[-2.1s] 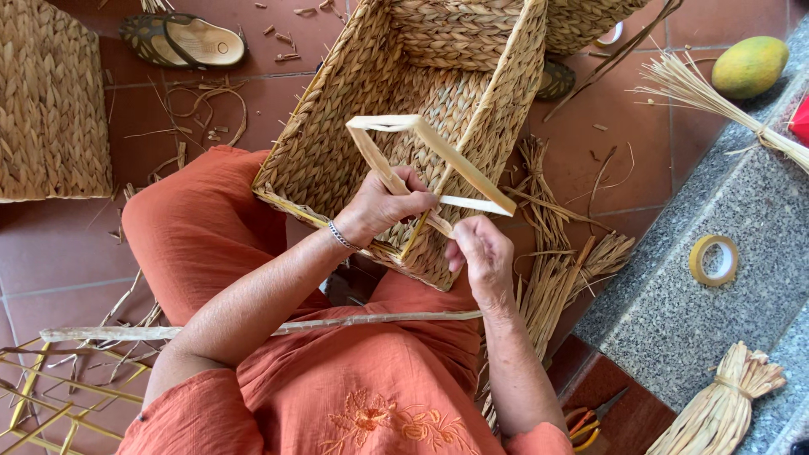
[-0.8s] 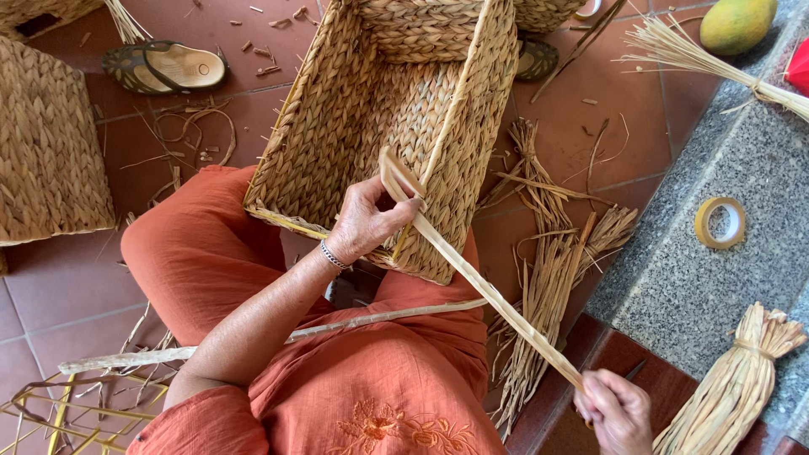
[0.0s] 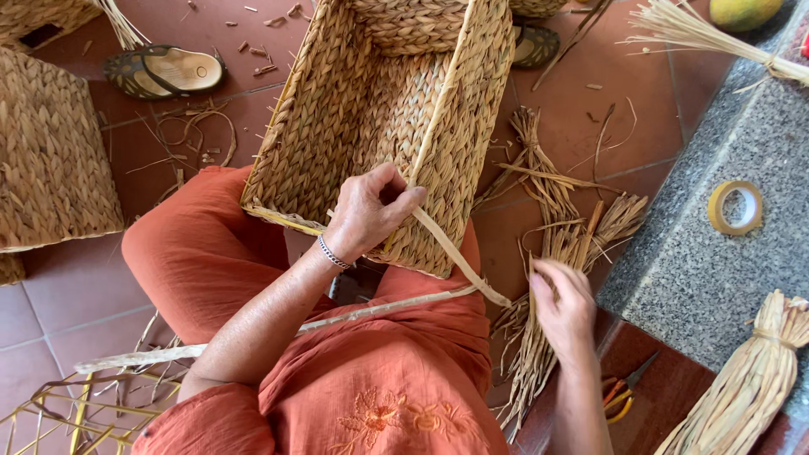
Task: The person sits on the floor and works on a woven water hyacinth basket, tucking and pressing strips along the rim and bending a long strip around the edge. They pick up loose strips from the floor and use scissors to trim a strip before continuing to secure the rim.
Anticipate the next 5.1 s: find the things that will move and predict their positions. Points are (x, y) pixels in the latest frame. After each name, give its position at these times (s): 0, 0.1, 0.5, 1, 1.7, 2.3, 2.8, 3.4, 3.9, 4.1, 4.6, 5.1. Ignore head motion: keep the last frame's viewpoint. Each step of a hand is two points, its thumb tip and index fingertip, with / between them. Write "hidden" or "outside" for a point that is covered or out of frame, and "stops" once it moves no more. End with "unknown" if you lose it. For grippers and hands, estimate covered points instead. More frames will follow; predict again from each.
long flat tan water hyacinth strip: (453, 253) (451, 249) (436, 237) (429, 250) (384, 228) (256, 173) (217, 159) (278, 114) (293, 120) (314, 115) (303, 111) (318, 110)
left hand: (417, 193)/(398, 195) (417, 192)/(402, 194) (405, 207)/(395, 208) (401, 203)/(387, 205) (385, 188)/(396, 198) (136, 129)/(162, 125) (149, 160)/(115, 112) (330, 161)/(339, 169) (390, 206)/(377, 188) (397, 209)/(383, 191) (396, 207)/(400, 199) (402, 219)/(404, 190)
right hand: (531, 275)/(535, 258) (482, 254)/(477, 235) (430, 239)/(446, 250) (429, 256)/(434, 274) (410, 187)/(401, 166) (406, 193)/(399, 173) (411, 211)/(405, 171) (410, 216)/(407, 168) (409, 216)/(427, 172) (409, 215)/(429, 206) (411, 225)/(417, 210) (419, 225)/(421, 223)

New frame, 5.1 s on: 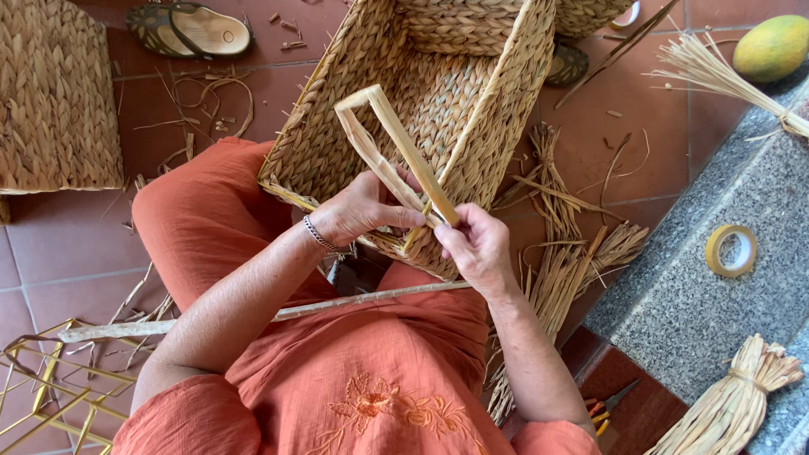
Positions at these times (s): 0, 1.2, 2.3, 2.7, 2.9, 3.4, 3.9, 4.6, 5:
long flat tan water hyacinth strip: (358, 97) (512, 298) (407, 312) (469, 296) (475, 299) (464, 287) (352, 286) (265, 143) (247, 137)
left hand: (428, 220)/(431, 191) (414, 220)/(415, 197) (426, 209)/(414, 209) (425, 209)/(407, 216) (423, 212)/(407, 219) (424, 217)/(419, 195) (411, 201)/(408, 192) (196, 90)/(207, 94) (194, 79)/(171, 45)
right hand: (439, 228)/(441, 226) (605, 377)/(606, 371) (423, 251)/(432, 246) (450, 248)/(441, 267) (448, 266)/(452, 283) (462, 268)/(458, 292) (464, 227)/(446, 225) (430, 206)/(425, 187) (429, 221)/(427, 188)

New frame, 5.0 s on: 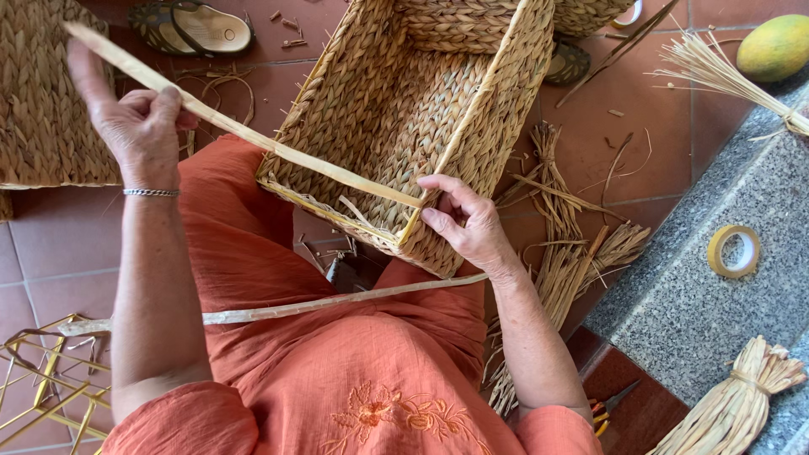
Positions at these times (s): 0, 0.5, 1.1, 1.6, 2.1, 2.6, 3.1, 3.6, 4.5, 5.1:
long flat tan water hyacinth strip: (240, 130) (240, 126) (324, 97) (354, 90) (336, 88) (324, 100) (350, 83) (337, 87) (397, 95) (379, 151)
left hand: (187, 71)/(163, 37) (174, 54)/(238, 91) (397, 193)/(385, 176) (416, 207)/(406, 186) (414, 204)/(415, 192) (417, 207)/(419, 199) (419, 214)/(416, 207) (413, 212)/(419, 202) (408, 224)/(400, 218) (411, 227)/(396, 230)
right hand: (423, 216)/(421, 184) (426, 222)/(426, 181) (424, 221)/(447, 189) (425, 224)/(434, 215) (425, 228)/(428, 212) (422, 230)/(426, 215) (421, 228)/(425, 212) (422, 222)/(425, 217) (449, 239)/(450, 236) (497, 293)/(510, 316)

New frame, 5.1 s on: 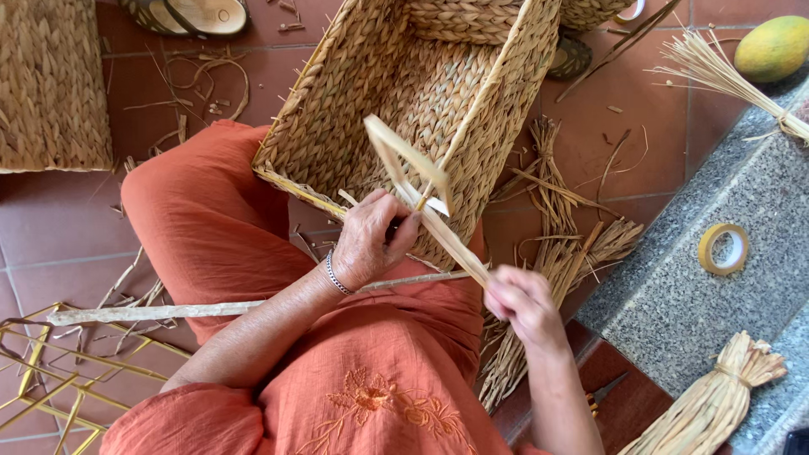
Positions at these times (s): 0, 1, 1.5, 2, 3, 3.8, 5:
rectangular woven water hyacinth basket: (410, 109) (421, 128) (416, 113) (411, 111) (412, 113) (415, 116) (410, 120)
long flat tan water hyacinth strip: (386, 139) (455, 271) (436, 267) (450, 274) (225, 140) (240, 134) (343, 102)
left hand: (417, 217)/(403, 219) (416, 228)/(423, 212) (413, 228)/(407, 219) (419, 244)/(420, 204) (153, 98)/(151, 85) (226, 115)/(262, 127) (410, 221)/(405, 207)
right hand: (499, 284)/(511, 307) (474, 278)/(477, 257) (424, 259)/(435, 277) (452, 279)/(446, 301) (428, 214)/(436, 172) (417, 227)/(440, 206) (418, 231)/(423, 221)

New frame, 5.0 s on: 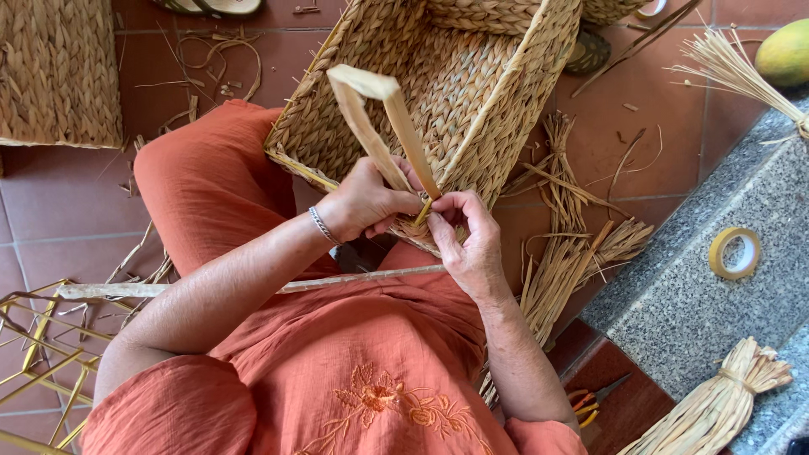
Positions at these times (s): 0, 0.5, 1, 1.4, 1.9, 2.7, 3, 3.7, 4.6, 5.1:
long flat tan water hyacinth strip: (360, 80) (344, 118) (363, 89) (482, 278) (472, 273) (444, 262) (461, 272) (367, 226) (277, 90) (265, 92)
left hand: (423, 205)/(418, 191) (424, 204)/(422, 196) (423, 194)/(420, 197) (420, 201)/(416, 193) (425, 221)/(418, 209) (427, 219)/(414, 220) (426, 239)/(431, 209) (423, 189)/(422, 186) (224, 42)/outside (182, 20)/(213, 40)
right hand: (430, 216)/(436, 206) (436, 217)/(440, 211) (476, 261)/(478, 259) (565, 357)/(571, 359) (496, 291)/(495, 268) (438, 261)/(448, 281) (472, 274)/(462, 295) (432, 209)/(432, 182) (415, 249)/(434, 216) (416, 240)/(429, 221)

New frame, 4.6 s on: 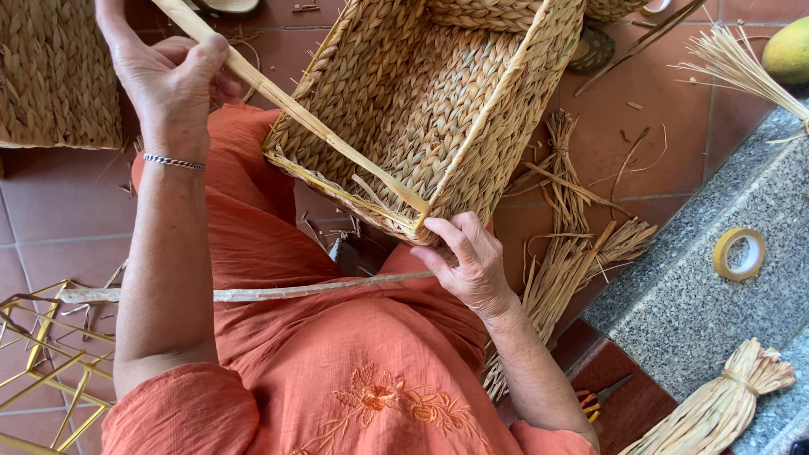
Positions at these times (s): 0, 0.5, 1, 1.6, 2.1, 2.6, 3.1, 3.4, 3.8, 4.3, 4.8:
rectangular woven water hyacinth basket: (427, 99) (427, 104) (427, 106) (427, 105) (423, 104) (419, 105) (422, 111) (428, 117) (429, 114) stops
long flat tan water hyacinth strip: (272, 92) (260, 94) (331, 108) (341, 120) (352, 111) (457, 259) (469, 293) (442, 262) (436, 264) (439, 275) (362, 276)
left hand: (216, 43)/outside (173, 21)/(206, 41) (396, 201)/(393, 185) (412, 211)/(411, 207) (407, 202)/(414, 205) (412, 218)/(418, 210) (407, 230)/(414, 222) (428, 242)/(412, 228) (418, 235)/(411, 229) (417, 247)/(417, 228) (356, 227)/(372, 213)
right hand: (413, 253)/(431, 221) (414, 244)/(427, 226) (418, 246)/(429, 227) (414, 247)/(435, 226) (442, 235)/(443, 239) (534, 332)/(536, 337) (523, 365)/(527, 365) (463, 278)/(461, 264) (431, 264)/(446, 284) (439, 279)/(438, 297) (424, 223)/(416, 198)

